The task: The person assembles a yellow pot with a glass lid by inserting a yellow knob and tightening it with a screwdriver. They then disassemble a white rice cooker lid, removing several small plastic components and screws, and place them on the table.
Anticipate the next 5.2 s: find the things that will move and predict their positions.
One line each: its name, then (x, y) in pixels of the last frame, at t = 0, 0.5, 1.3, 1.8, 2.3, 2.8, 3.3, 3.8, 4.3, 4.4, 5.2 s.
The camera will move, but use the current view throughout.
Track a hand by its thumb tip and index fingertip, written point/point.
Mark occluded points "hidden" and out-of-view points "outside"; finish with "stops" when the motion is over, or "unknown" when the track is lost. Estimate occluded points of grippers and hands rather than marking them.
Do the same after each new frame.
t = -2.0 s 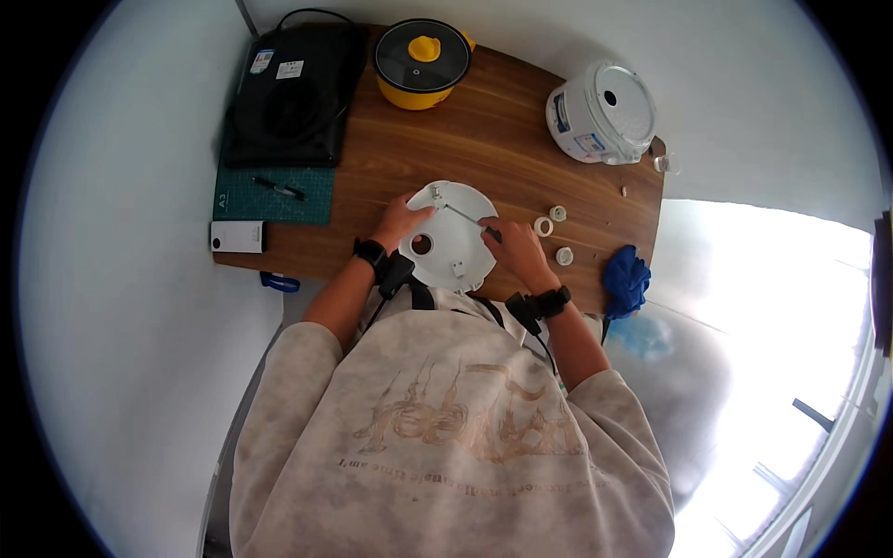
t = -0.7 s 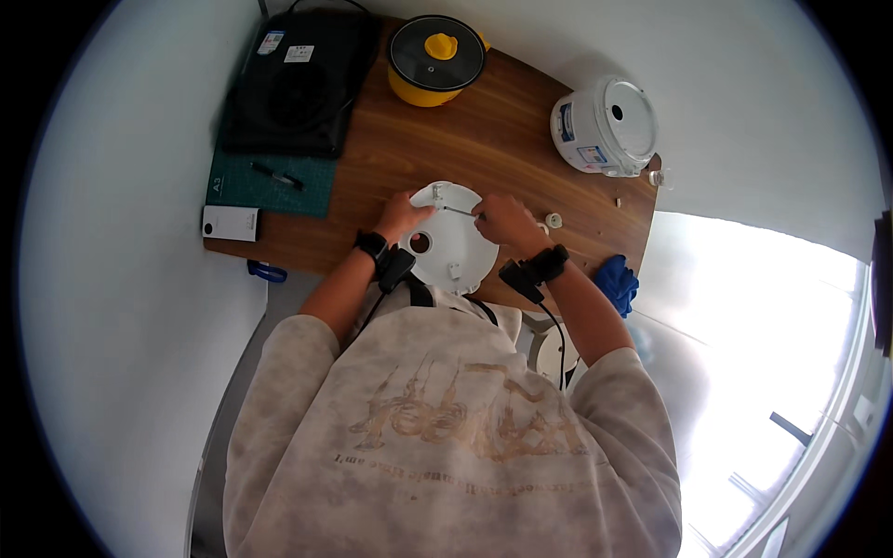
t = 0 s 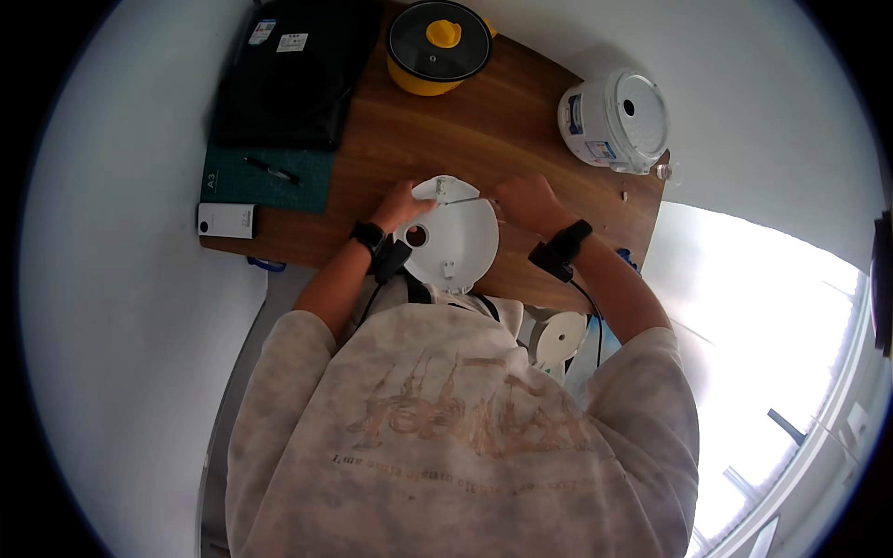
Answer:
white round plastic cooker cover: (448, 234) (447, 235) (451, 205) (455, 224) (454, 226) (452, 231) (452, 231) (446, 221) stops
screwdriver: (484, 198) (483, 196) (520, 222) (521, 206) (520, 206) (516, 209) (511, 194) (514, 188) (503, 236) stops
left hand: (435, 205)/(434, 192) (436, 205)/(434, 192) (414, 184)/(415, 171) (419, 207)/(419, 195) (422, 229)/(426, 198) (421, 230)/(424, 200) (423, 210)/(416, 204) (414, 215)/(414, 206) (412, 218)/(411, 211) stops
right hand: (504, 205)/(490, 200) (498, 209)/(490, 201) (504, 239)/(511, 236) (509, 230)/(519, 218) (510, 229)/(518, 213) (507, 234)/(514, 214) (505, 219)/(512, 202) (507, 205)/(517, 192) (508, 246)/(505, 235) stops

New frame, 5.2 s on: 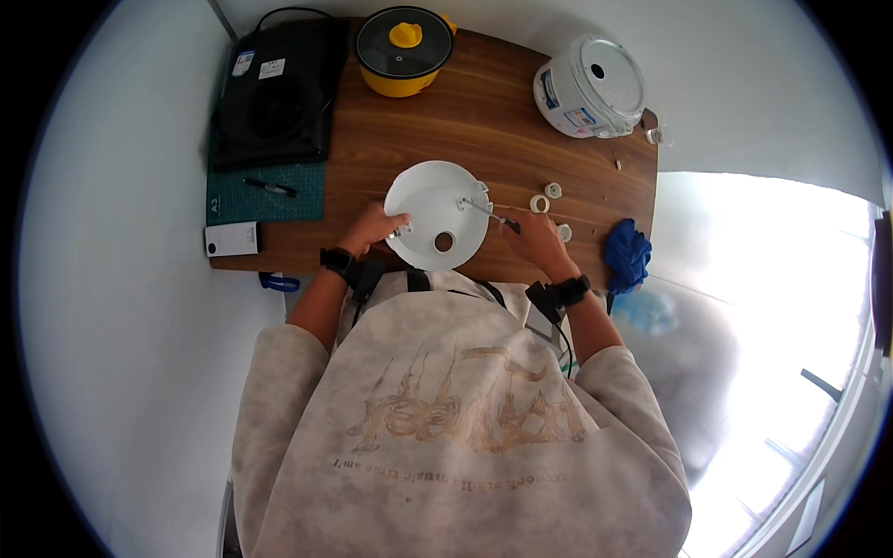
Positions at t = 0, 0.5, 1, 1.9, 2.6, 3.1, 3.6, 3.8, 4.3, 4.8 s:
screwdriver: (498, 218) (497, 220) (496, 212) (494, 207) (488, 211) (507, 226) (495, 234) (491, 233) (487, 235) (486, 224)
right hand: (505, 227)/(499, 217) (506, 230)/(496, 218) (498, 219)/(494, 216) (506, 218)/(499, 214) (498, 215)/(490, 207) (513, 224)/(514, 226) (500, 239)/(502, 233) (495, 238)/(498, 233) (491, 238)/(494, 234) (487, 224)/(487, 227)

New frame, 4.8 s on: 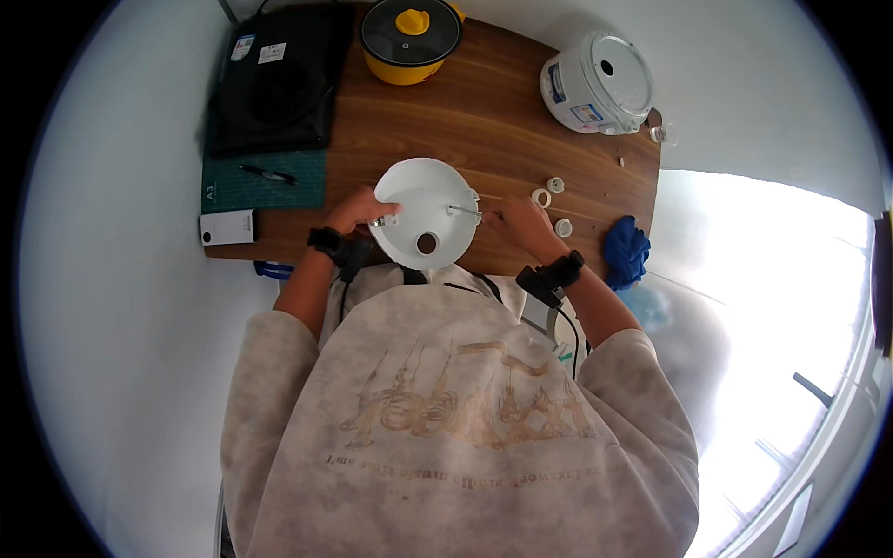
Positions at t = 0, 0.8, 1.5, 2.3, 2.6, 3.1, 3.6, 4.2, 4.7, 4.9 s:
screwdriver: (487, 216) (476, 191) (495, 237) (489, 229) (490, 228) (487, 223) (487, 202) (495, 211) (496, 233) (494, 231)
right hand: (489, 217)/(489, 220) (480, 192)/(482, 183) (501, 242)/(507, 243) (495, 232)/(498, 234) (495, 232)/(497, 230) (494, 227)/(503, 235) (491, 202)/(502, 201) (504, 212)/(507, 206) (503, 244)/(502, 231) (503, 243)/(499, 229)

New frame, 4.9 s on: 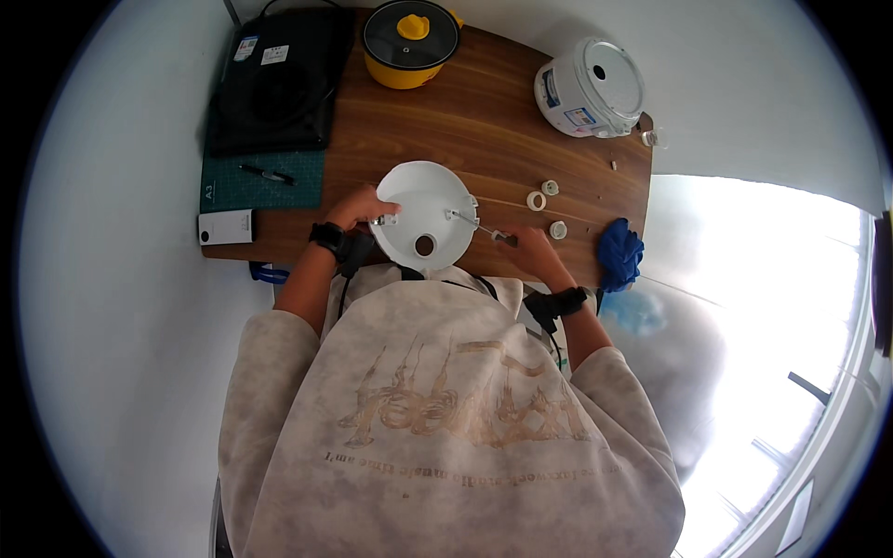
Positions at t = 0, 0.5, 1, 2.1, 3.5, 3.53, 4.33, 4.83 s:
screwdriver: (491, 233) (489, 230) (487, 218) (478, 205) (451, 195) (451, 195) (453, 193) (492, 216)
right hand: (500, 244)/(496, 231) (496, 241)/(491, 225) (499, 227)/(492, 219) (485, 206)/(487, 202) (445, 210)/(459, 213) (445, 209)/(459, 213) (449, 211)/(456, 203) (500, 229)/(507, 213)

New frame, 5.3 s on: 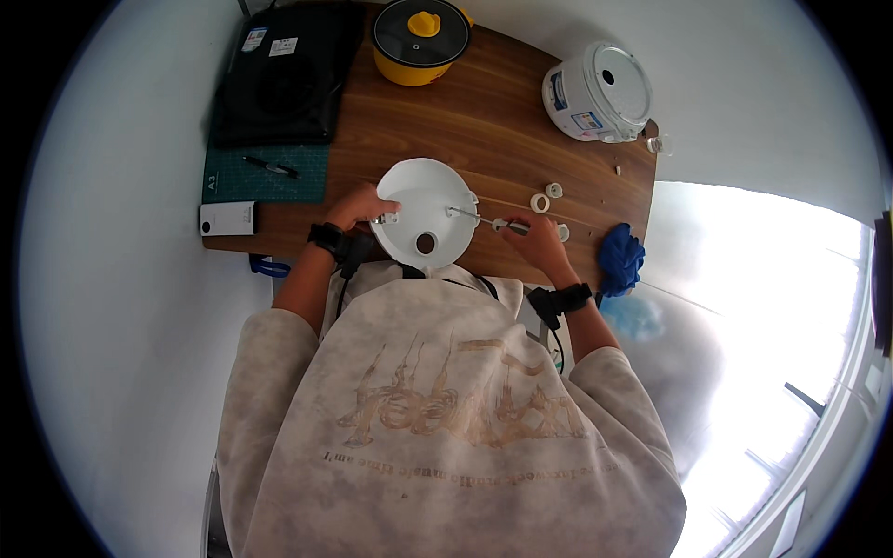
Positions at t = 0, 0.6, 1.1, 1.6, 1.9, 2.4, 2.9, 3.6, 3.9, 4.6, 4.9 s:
screwdriver: (493, 220) (490, 211) (483, 199) (480, 195) (480, 198) (481, 198) (489, 190) (505, 197) (503, 203) (487, 209) (480, 202)
left hand: (399, 208)/(397, 201) (398, 208)/(397, 199) (400, 208)/(397, 199) (398, 207)/(397, 201) (399, 208)/(397, 200) (398, 208)/(397, 200) (398, 209)/(397, 200) (395, 220)/(383, 221) (387, 168)/(367, 150) (427, 174)/(416, 153) (424, 177)/(413, 155)
right hand: (503, 230)/(506, 221) (502, 211)/(503, 212) (491, 182)/(504, 180) (486, 190)/(498, 175) (486, 190)/(500, 181) (484, 199)/(497, 186) (501, 199)/(507, 181) (517, 213)/(520, 199) (514, 219)/(516, 206) (498, 222)/(502, 207) (489, 215)/(491, 201)

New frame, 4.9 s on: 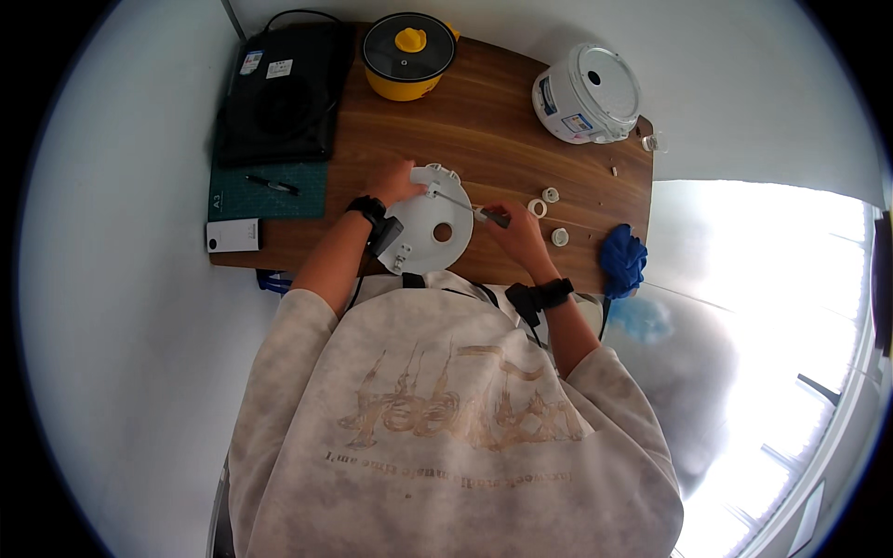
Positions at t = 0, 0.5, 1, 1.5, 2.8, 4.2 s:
screwdriver: (477, 211) (479, 219) (432, 187) (436, 180) (476, 209) (461, 217)
left hand: (423, 189)/(411, 168) (419, 194)/(408, 174) (398, 208)/(400, 179) (403, 205)/(404, 176) (409, 197)/(405, 182) (411, 202)/(403, 173)
right hand: (487, 223)/(489, 208) (475, 231)/(482, 222) (423, 199)/(433, 199) (433, 196)/(436, 192) (475, 226)/(477, 204) (464, 220)/(465, 218)

